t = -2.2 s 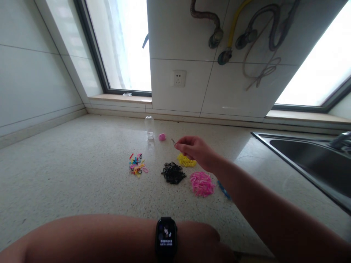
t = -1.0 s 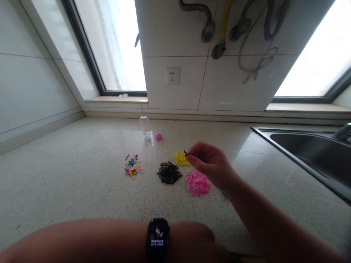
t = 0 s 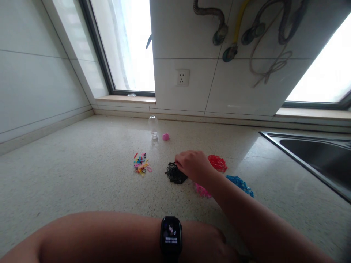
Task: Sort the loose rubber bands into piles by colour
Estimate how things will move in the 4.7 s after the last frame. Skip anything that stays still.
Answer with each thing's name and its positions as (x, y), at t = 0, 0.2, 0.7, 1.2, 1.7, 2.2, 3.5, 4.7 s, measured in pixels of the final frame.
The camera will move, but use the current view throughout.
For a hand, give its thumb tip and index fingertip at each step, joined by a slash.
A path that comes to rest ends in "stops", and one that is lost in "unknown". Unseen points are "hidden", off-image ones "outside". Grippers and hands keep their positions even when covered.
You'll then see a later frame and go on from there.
red rubber band: (135, 155) (135, 155) (135, 155) (135, 155) (135, 155) (135, 155) (135, 154) (215, 177)
left hand: outside outside outside outside outside (160, 139)/(160, 139) (136, 156)/(131, 158) (217, 178)/(211, 174)
right hand: (179, 162)/(181, 164) (181, 161)/(181, 165) (186, 158)/(187, 162) (224, 146)/(224, 147) (222, 146)/(220, 148) stops

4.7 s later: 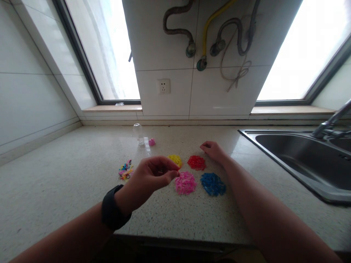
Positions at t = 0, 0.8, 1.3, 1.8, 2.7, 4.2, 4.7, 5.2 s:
red rubber band: (180, 174) (183, 175) (190, 177) (199, 161) hidden hidden hidden hidden
left hand: (178, 174)/(176, 171) (182, 178)/(180, 175) (188, 180)/(185, 177) (197, 161)/(196, 162) (209, 203)/(214, 202) (212, 260)/(209, 244) outside/(213, 257) unknown
right hand: (201, 147)/(200, 149) (201, 147)/(200, 149) (201, 147)/(200, 148) (201, 146)/(200, 148) (202, 146)/(201, 148) (154, 154)/(153, 153) (133, 170)/(133, 168) (133, 167)/(133, 167)

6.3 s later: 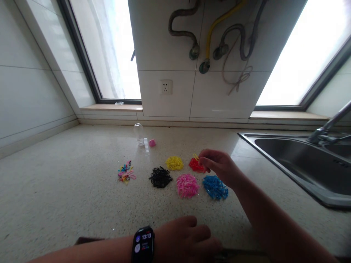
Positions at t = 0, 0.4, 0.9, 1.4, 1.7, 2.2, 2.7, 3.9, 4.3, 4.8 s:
yellow rubber band: (196, 158) (191, 165) (191, 169) (191, 160) (193, 157) (192, 155) (188, 159) hidden hidden hidden
left hand: outside/(211, 251) outside/(209, 254) outside/(208, 255) outside/(210, 255) outside/(211, 255) outside/(209, 256) outside/(207, 257) outside/(211, 252) outside/(213, 249) outside/(212, 252)
right hand: (199, 159)/(199, 163) (194, 168)/(194, 172) (192, 172)/(193, 171) (195, 159)/(197, 166) (196, 155)/(199, 163) (193, 159)/(195, 162) (191, 162)/(191, 163) (175, 154)/(175, 154) (173, 153)/(174, 155) (198, 150)/(197, 151)

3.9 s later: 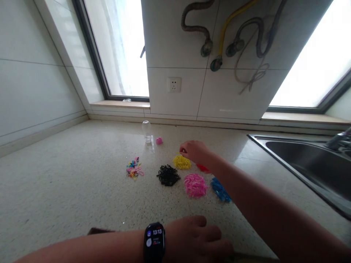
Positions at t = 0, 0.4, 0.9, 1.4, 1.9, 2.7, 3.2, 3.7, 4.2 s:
blue rubber band: hidden hidden hidden hidden hidden hidden hidden (147, 153) (161, 147)
left hand: outside/(221, 255) outside/(223, 253) outside/(222, 256) outside (149, 162)/(152, 163) (136, 166)/(135, 165) (136, 158)/(138, 159) (144, 152)/(144, 153) (156, 148)/(157, 147)
right hand: (183, 153)/(182, 154) (181, 152)/(181, 154) (207, 151)/(206, 152) (213, 151)/(211, 151) stops

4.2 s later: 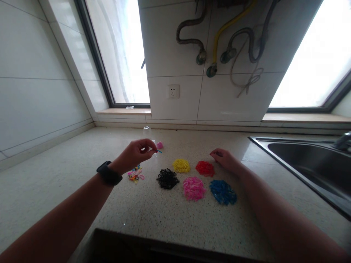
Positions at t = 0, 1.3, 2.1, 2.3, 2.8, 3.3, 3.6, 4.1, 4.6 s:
blue rubber band: (159, 151) (202, 150) (203, 156) (204, 158) (203, 159) (203, 159) (203, 158) (203, 159) (205, 160)
left hand: (155, 152)/(155, 151) (198, 151)/(197, 151) (200, 156)/(199, 155) (201, 157)/(200, 156) (203, 159)/(201, 158) (203, 159)/(200, 158) (203, 160)/(200, 157) (202, 160)/(199, 159) (206, 165)/(203, 164)
right hand: (211, 155)/(210, 156) (211, 154)/(210, 155) (208, 160)/(207, 159) (209, 159)/(206, 161) (205, 161)/(205, 162) (203, 163)/(204, 162) (203, 162)/(204, 162) (204, 159)/(205, 161) (205, 158)/(206, 160)

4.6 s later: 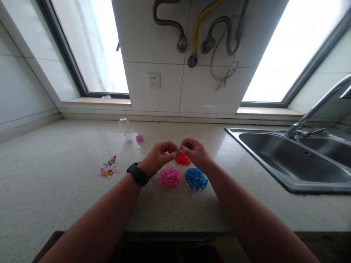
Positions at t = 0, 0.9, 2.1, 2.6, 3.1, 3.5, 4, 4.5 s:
blue rubber band: (180, 150) (185, 145) (192, 147) (203, 166) hidden hidden hidden hidden
left hand: (180, 154)/(177, 154) (179, 157)/(177, 155) (176, 148)/(177, 147) (178, 150)/(178, 151) (177, 151)/(178, 153) (180, 157)/(181, 158) (172, 166)/(175, 165) (112, 152)/(112, 152)
right hand: (180, 148)/(181, 149) (189, 140)/(190, 142) (191, 149)/(192, 151) (205, 172)/(203, 172) (201, 165)/(206, 170) (194, 151)/(197, 156) (191, 147)/(192, 153) (190, 148)/(192, 153)

